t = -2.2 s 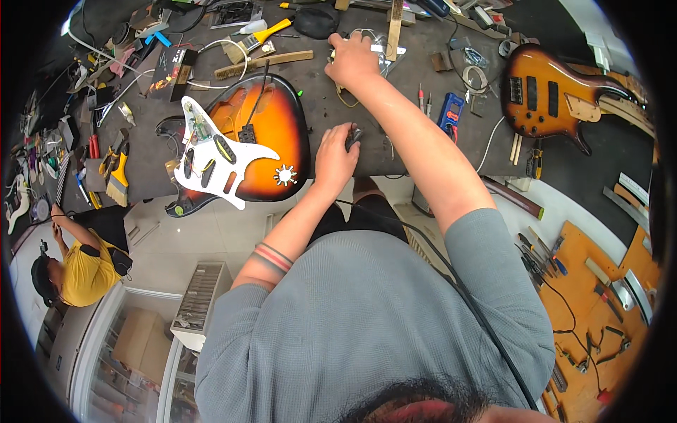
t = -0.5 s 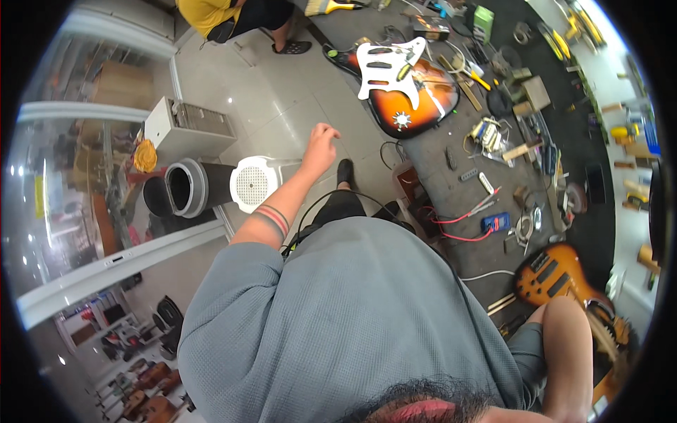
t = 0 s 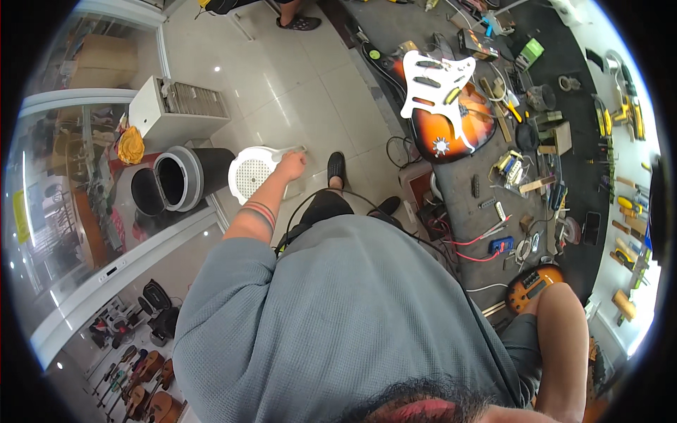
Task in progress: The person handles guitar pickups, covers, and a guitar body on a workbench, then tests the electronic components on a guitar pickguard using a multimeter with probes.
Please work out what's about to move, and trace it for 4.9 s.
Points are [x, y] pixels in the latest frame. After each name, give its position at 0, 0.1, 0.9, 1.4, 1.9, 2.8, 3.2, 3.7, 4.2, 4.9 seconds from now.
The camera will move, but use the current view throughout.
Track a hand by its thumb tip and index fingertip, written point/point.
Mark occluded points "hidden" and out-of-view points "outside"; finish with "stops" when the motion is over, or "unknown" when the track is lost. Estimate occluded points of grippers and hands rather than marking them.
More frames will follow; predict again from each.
white plastic stool: [257, 176] [255, 172] [259, 175] [277, 191] hidden hidden hidden hidden hidden hidden
sunburst guitar body with white pickguard: [444, 109] [444, 109] [444, 109] [444, 109] [444, 109] [444, 109] [444, 109] [437, 108] [435, 92] [433, 81]
left hand: [301, 162]/[303, 160] [295, 160]/[296, 159] [277, 154]/[278, 153] [298, 175]/[295, 180] [310, 166]/[307, 168] [359, 114]/[361, 112] [375, 121]/[377, 121] [377, 50]/[372, 46] [357, 21]/[361, 22] [422, 133]/[430, 135]

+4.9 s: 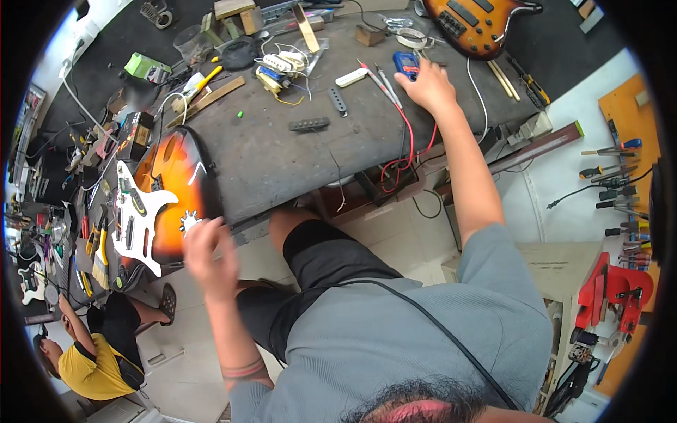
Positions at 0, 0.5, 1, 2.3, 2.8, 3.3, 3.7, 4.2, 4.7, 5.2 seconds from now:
blue multimeter: [407, 66] [349, 106] [295, 149] hidden hidden [245, 161] [265, 148] stops
grey probe with red lead: [376, 80] [376, 80] [376, 80] [376, 80] [338, 91] [414, 52] [442, 68] [357, 224] [375, 246] [285, 300]
grey probe with black lead: [387, 84] [387, 84] [387, 84] [387, 84] [387, 84] [387, 84] [387, 84] [391, 157] [353, 220] [411, 176]
left hand: [220, 229]/[216, 220] [375, 128]/[354, 97] [291, 159]/[287, 135] unknown
right hand: [403, 73]/[426, 64] [360, 140]/[377, 93] [333, 195]/[328, 162] [449, 120]/[466, 72] [346, 120]/[331, 118] [423, 45]/[419, 41] [483, 61]/[486, 59] [365, 260]/[365, 261] [373, 204]/[356, 209] [407, 198]/[395, 175]

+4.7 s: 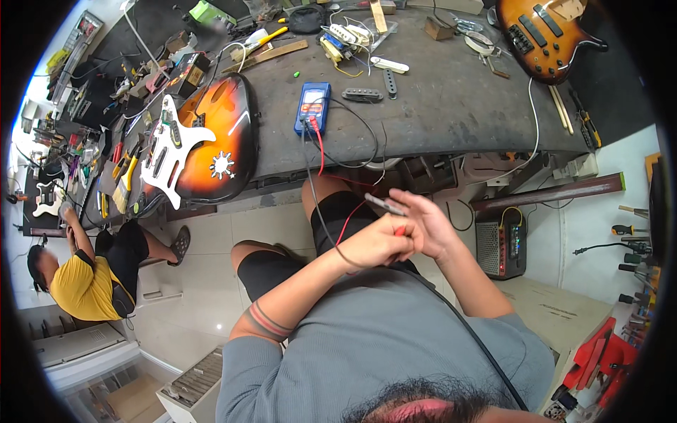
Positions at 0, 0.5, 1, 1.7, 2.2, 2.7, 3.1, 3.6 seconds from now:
grey probe with red lead: [400, 233] [295, 265] [255, 267] hidden hidden [210, 237] [207, 233] [143, 207]
grey probe with black lead: [385, 205] [452, 179] [288, 241] hidden hidden hidden hidden [206, 162]
left hand: [415, 245]/[416, 252] [281, 233]/[285, 238] [272, 261]/[260, 258] [224, 255]/[219, 252] [190, 231]/[187, 227] [207, 216]/[201, 200] [206, 206]/[194, 196] [140, 191]/[138, 184]
right hand: [409, 193]/[391, 194] [445, 194]/[438, 169] [272, 257]/[260, 246] [213, 246]/[214, 241] [194, 220]/[195, 203] [197, 188]/[205, 185] [189, 180]/[197, 182] [196, 156]/[170, 156]

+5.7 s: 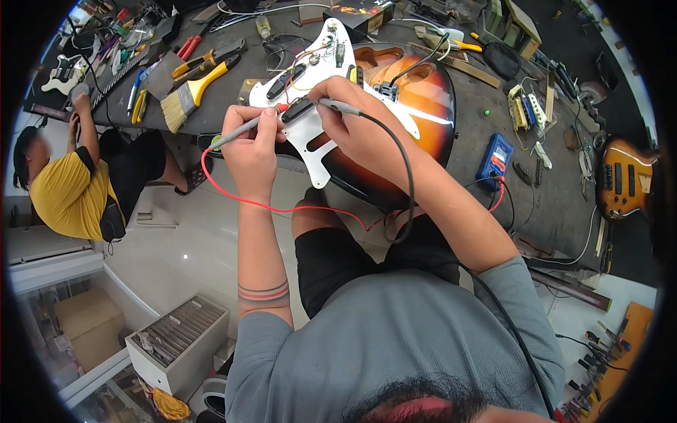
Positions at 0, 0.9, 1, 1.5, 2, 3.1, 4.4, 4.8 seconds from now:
grey probe with red lead: [245, 127] [237, 128] [238, 129] [239, 127] [224, 135] [223, 144] [244, 116] [245, 116]
grey probe with black lead: [338, 107] [316, 115] [315, 115] [313, 115] [295, 120] [293, 133] [319, 53] [311, 59]
left hand: [270, 107]/[267, 115] [262, 106]/[260, 118] [261, 106]/[260, 118] [261, 105]/[258, 119] [248, 112]/[245, 120] [248, 118]/[246, 130] [261, 89]/[261, 100] [262, 88]/[263, 100]
right hand: [324, 111]/[322, 98] [314, 123]/[317, 104] [313, 123]/[316, 104] [314, 123]/[316, 103] [302, 124]/[307, 110] [307, 128]/[303, 112] [305, 68]/[297, 61] [304, 71]/[295, 64]

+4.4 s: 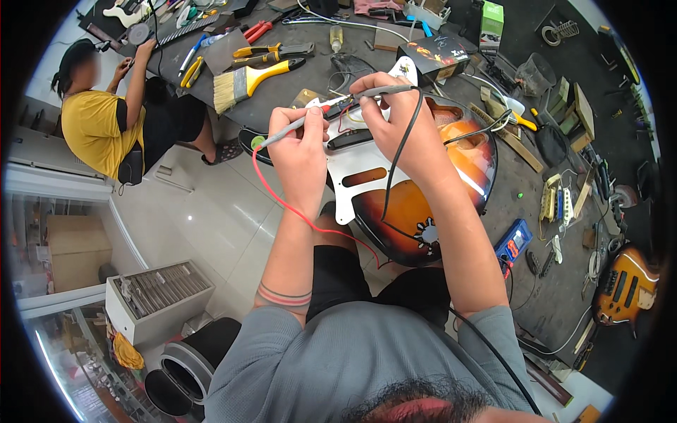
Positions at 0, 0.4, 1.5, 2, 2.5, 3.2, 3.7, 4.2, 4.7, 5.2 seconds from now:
grey probe with red lead: [291, 128] [292, 128] [270, 124] [261, 129] [295, 126] [290, 130] [294, 131] [298, 132] stops
grey probe with black lead: [383, 91] [373, 95] hidden hidden [366, 101] [382, 105] [380, 106] [379, 110] [397, 102] [429, 88]
left hand: [316, 107]/[312, 117] [317, 107]/[314, 118] [296, 104]/[298, 112] [298, 104]/[302, 110] [314, 107]/[310, 119] [313, 109]/[310, 119] [317, 109]/[315, 119] [319, 111]/[317, 121] stops
right hand: [365, 102]/[359, 92] [362, 104]/[356, 94] [326, 110]/[336, 100] [326, 116]/[336, 102] [357, 108]/[356, 100] [366, 107]/[364, 97] [365, 109]/[363, 98] [364, 112]/[362, 103] [376, 103]/[372, 93] [406, 79]/[399, 71]

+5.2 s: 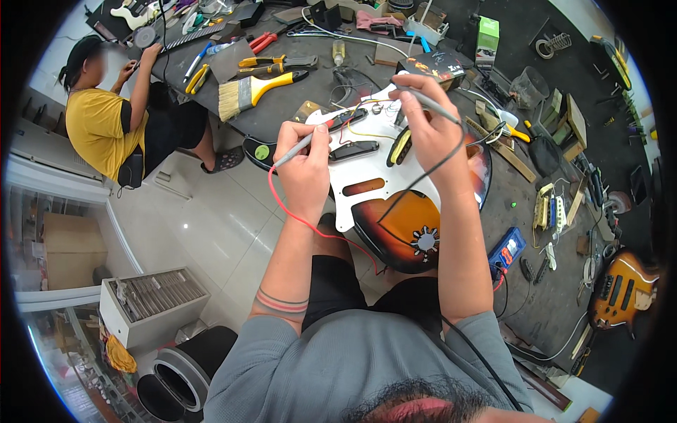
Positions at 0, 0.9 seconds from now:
grey probe with black lead: [426, 102] [440, 107]
right hand: [405, 93]/[399, 85] [424, 98]/[418, 90]

